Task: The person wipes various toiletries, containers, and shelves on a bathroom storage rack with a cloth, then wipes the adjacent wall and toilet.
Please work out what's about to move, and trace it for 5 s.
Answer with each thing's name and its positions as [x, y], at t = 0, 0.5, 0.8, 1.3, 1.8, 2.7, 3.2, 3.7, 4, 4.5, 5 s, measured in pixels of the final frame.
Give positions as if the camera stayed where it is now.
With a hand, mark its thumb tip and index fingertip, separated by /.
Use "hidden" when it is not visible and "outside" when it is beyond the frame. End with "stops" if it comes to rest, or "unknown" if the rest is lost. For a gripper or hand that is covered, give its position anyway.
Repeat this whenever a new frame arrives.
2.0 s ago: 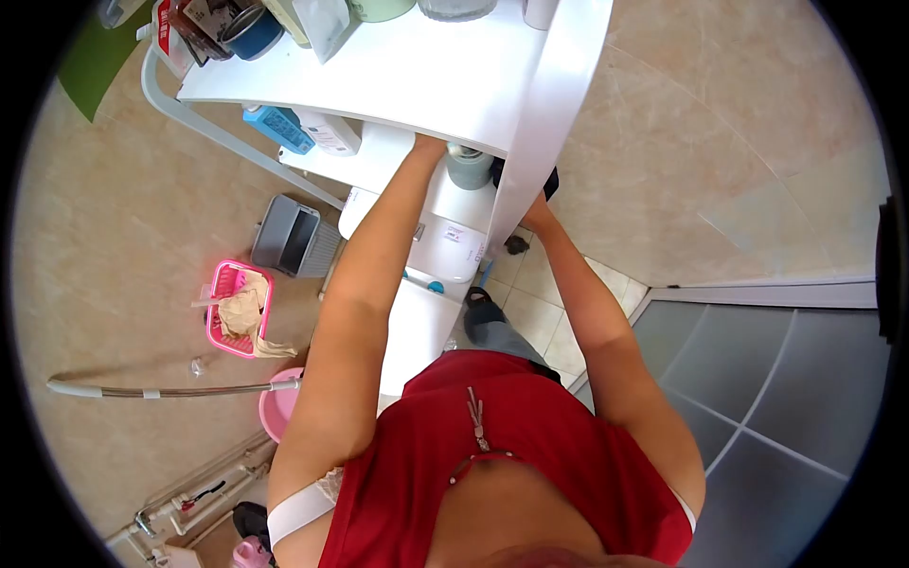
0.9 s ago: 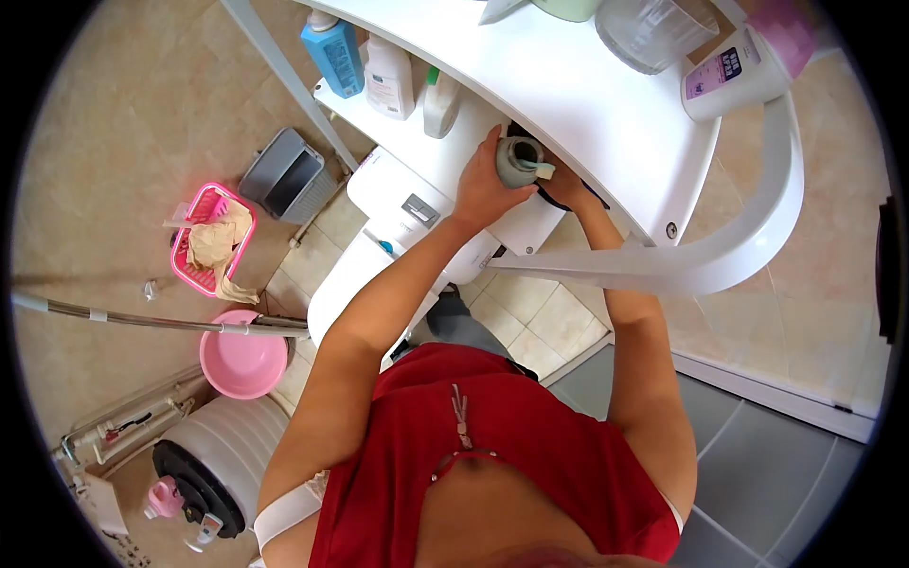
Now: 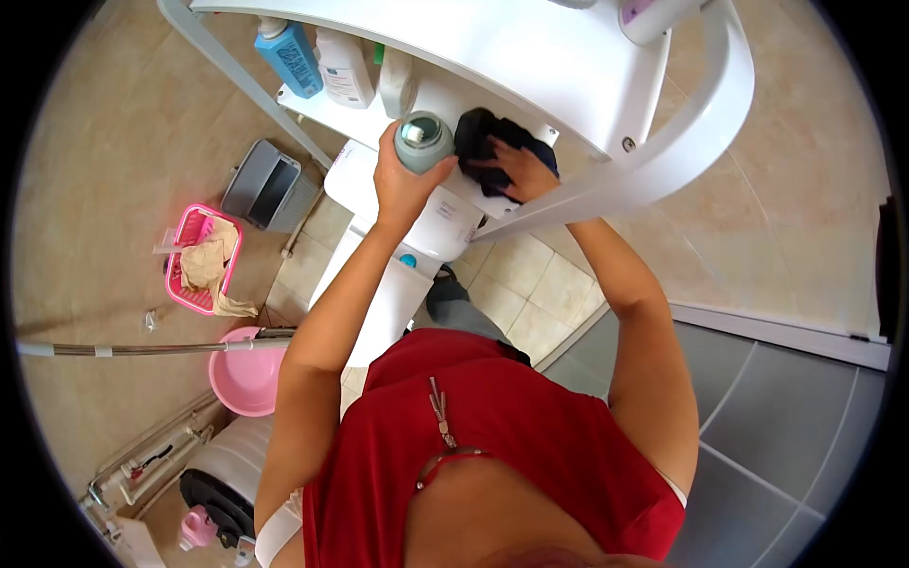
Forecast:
dark navy cloth: [497, 151] [507, 175] [530, 240] [681, 314] [559, 242] [677, 323] [636, 315] [629, 298] [624, 288] [619, 286] [493, 308]
gray-green soap dispenser: [423, 143] [461, 116] [464, 122] [495, 197] stops
small white sachet: outside outside outside outside outside [360, 169] [403, 130] [420, 119] [447, 125] [451, 126] [453, 129]
left hand: [453, 161]/[403, 124] [479, 124]/[429, 95] [474, 137]/[416, 92] [395, 161]/[373, 134] outside [345, 190]/[340, 188] [395, 143]/[389, 143] [416, 134]/[411, 130] [438, 139]/[438, 133] [449, 148]/[437, 122] [385, 276]/[478, 251]
right hand: [497, 185]/[474, 161] [509, 216]/[504, 193] [528, 255]/[527, 238] [639, 314]/[743, 321] [550, 261]/[568, 243] [662, 317]/[708, 324] [624, 309]/[663, 310] [617, 298]/[652, 293] [612, 288]/[647, 281] [605, 289]/[643, 280] [477, 337]/[498, 310]

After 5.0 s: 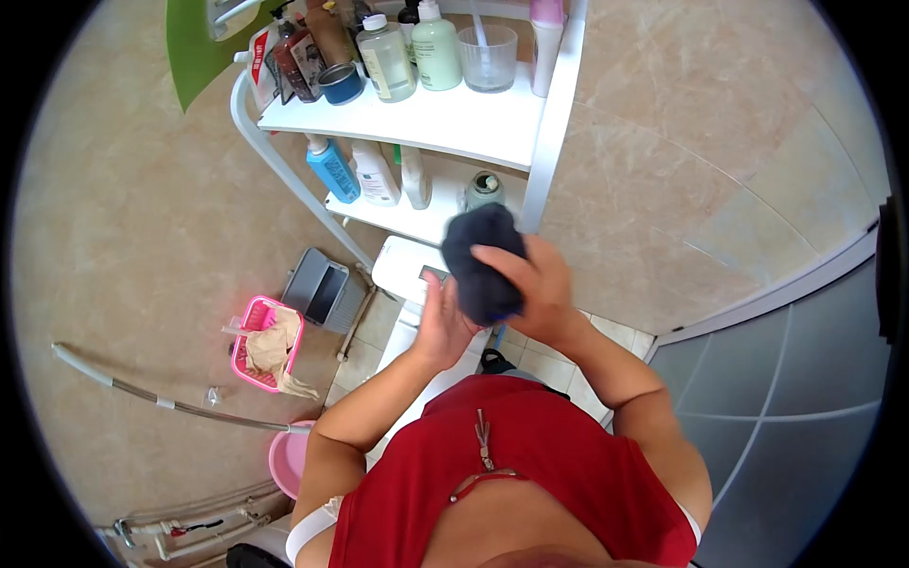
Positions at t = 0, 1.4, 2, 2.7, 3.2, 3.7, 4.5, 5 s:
dark navy cloth: [484, 261] [336, 379] [344, 380] [348, 338] [455, 300] [478, 277] [454, 292] [502, 307]
clear bottle with white cap: [386, 60] [332, 132] [393, 178] [431, 209] stops
pale green pump bottle: [436, 51] [436, 51] [436, 51] [436, 51] [436, 51] [434, 49] [426, 321] [447, 255]
left hand: [421, 269]/[483, 258] [303, 379]/[314, 356] [312, 381]/[322, 358] [308, 339]/[333, 313] [389, 174]/[389, 169] [454, 76]/[417, 53] [426, 348]/[433, 306] [466, 278]/[438, 254]
right hand: [485, 296]/[482, 251] [332, 142]/[289, 125] [414, 217]/[407, 187] [367, 320]/[358, 275] [469, 283]/[457, 267] [492, 284]/[482, 254] [440, 306]/[422, 277] [500, 301]/[497, 294]

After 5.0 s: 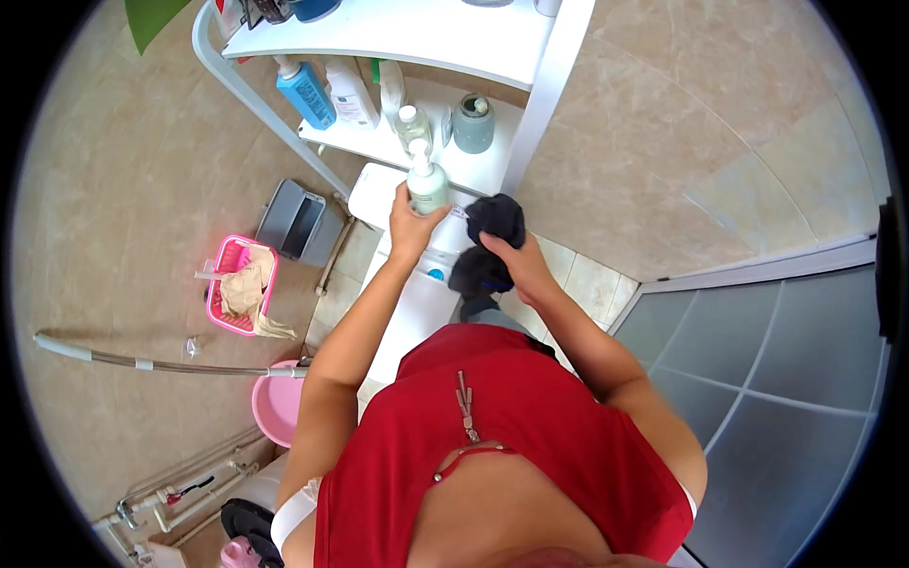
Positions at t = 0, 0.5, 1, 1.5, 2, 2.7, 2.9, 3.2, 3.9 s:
dark navy cloth: [487, 243] [512, 240] [503, 235] [491, 232] [401, 194] [407, 262] [452, 259] [476, 251] outside
pale green pump bottle: [428, 183] [475, 152] stops
clear cup with toothbrush: outside outside outside outside [342, 197] [338, 223] [341, 214] [367, 200] [375, 192]
left hand: [448, 209]/[418, 182] [487, 177]/[459, 143] [465, 3]/outside outside [355, 238]/[327, 230] [352, 247]/[335, 246] [356, 230]/[342, 232] [381, 212]/[367, 214] [383, 222]/[363, 207]
right hand: [486, 236]/[483, 227] [509, 242]/[504, 228] [501, 236]/[490, 218] [510, 212]/[488, 197] [389, 201]/[386, 175] [397, 219]/[390, 237] [443, 223]/[439, 232] [467, 225]/[464, 235] [367, 46]/outside

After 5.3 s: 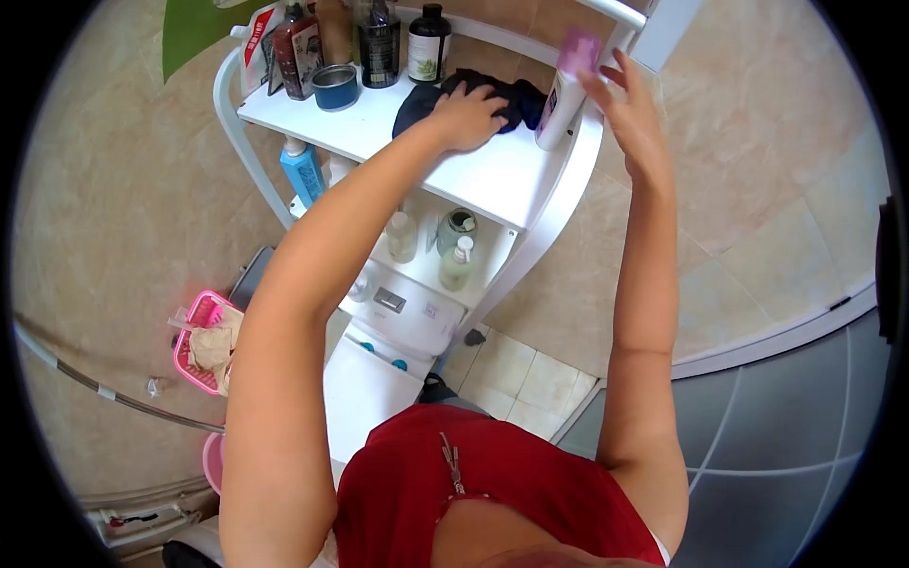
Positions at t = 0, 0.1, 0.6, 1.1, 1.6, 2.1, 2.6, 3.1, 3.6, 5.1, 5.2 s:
dark navy cloth: [466, 105] [456, 126] [446, 162] [453, 111] [474, 157] [460, 171] [455, 157] [447, 155] [399, 138] [372, 130] [372, 131]
white bottle with pink cap: [565, 92] [567, 94] [539, 83] [552, 80] [549, 104] [557, 71] [554, 83] stops
left hand: [503, 123]/[502, 102] [489, 147]/[495, 128] [462, 195]/[465, 165] [529, 139]/[529, 114] [533, 187]/[540, 169] [435, 191]/[446, 175] [407, 149]/[405, 127] [497, 184]/[489, 116] [427, 148]/[426, 124] [391, 141]/[387, 122] [391, 142]/[389, 123]
right hand: [585, 75]/[613, 58] [560, 69]/[584, 50] [541, 85]/[549, 58] [549, 117]/[575, 60] [565, 87]/[557, 64] [558, 61]/[578, 46] [548, 81]/[569, 49] [559, 54]/[587, 41] [590, 110]/[663, 71] [432, 7]/outside [427, 11]/[431, 2]

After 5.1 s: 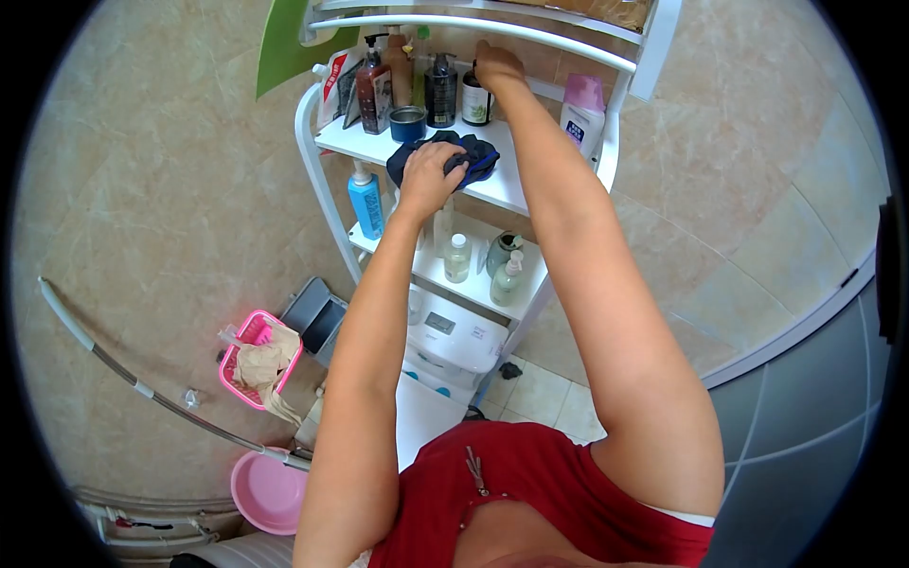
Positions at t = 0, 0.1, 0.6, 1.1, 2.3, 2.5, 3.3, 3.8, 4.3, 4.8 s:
dark navy cloth: [446, 158] [446, 159] [445, 161] [456, 156] [479, 154] [458, 165] [427, 166] [406, 150] stops
dark bottle with white label: [477, 97] [478, 97] [530, 116] [540, 137] [570, 149] [578, 136] stops
round blue tin: [408, 124] [408, 124] [408, 124] [408, 124] [408, 124] [408, 124] [415, 129] [520, 145] stops
black pump bottle: [440, 92] [440, 92] [440, 92] [440, 92] [440, 92] [440, 92] [440, 92] [440, 92] [443, 90] [461, 94]
left hand: [462, 167]/[458, 152] [462, 168]/[459, 153] [464, 166]/[461, 152] [491, 162]/[481, 140] [512, 165]/[506, 145] [485, 179]/[482, 158] [447, 183]/[443, 160] [431, 152]/[423, 137] [440, 145]/[432, 130] [440, 145]/[432, 130]
right hand: [483, 62]/[481, 54] [480, 65]/[480, 58] [534, 77]/[531, 74] [547, 102]/[544, 96] [581, 118]/[575, 112] [578, 110]/[574, 101] [419, 118]/[420, 116] [522, 130]/[519, 130] [463, 70]/[437, 50] [469, 59]/[458, 53]

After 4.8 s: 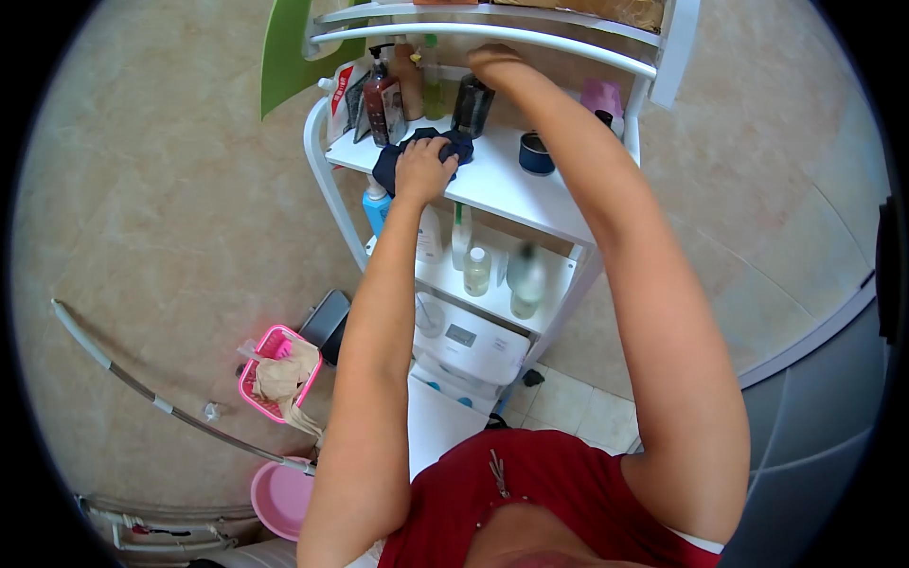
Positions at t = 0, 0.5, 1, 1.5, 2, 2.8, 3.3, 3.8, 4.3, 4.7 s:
dark navy cloth: [422, 158] [425, 156] [448, 138] [468, 127] [442, 169] [386, 164] [384, 164] [378, 158] [422, 148] [375, 140]
black pump bottle: [473, 104] [544, 111] stops
red-brown pump bottle: [384, 106] [384, 106] [384, 106] [384, 106] [384, 106] [380, 104] [391, 107] [495, 111] [506, 111] [507, 111]
left hand: [454, 158]/[445, 142] [453, 157]/[445, 140] [488, 145]/[470, 121] [510, 130]/[497, 114] [466, 187]/[463, 162] [405, 177]/[398, 159] [401, 174]/[394, 157] [399, 156]/[390, 141] [460, 150]/[455, 130] [401, 137]/[391, 124]
right hand: [480, 66]/[468, 61] [551, 75]/[542, 68] [556, 185]/[555, 161] [553, 186]/[563, 169] [552, 186]/[560, 166] [383, 89]/[389, 57] [391, 61]/[389, 48] [471, 49]/[477, 31] [498, 52]/[501, 37] [504, 59]/[503, 44]

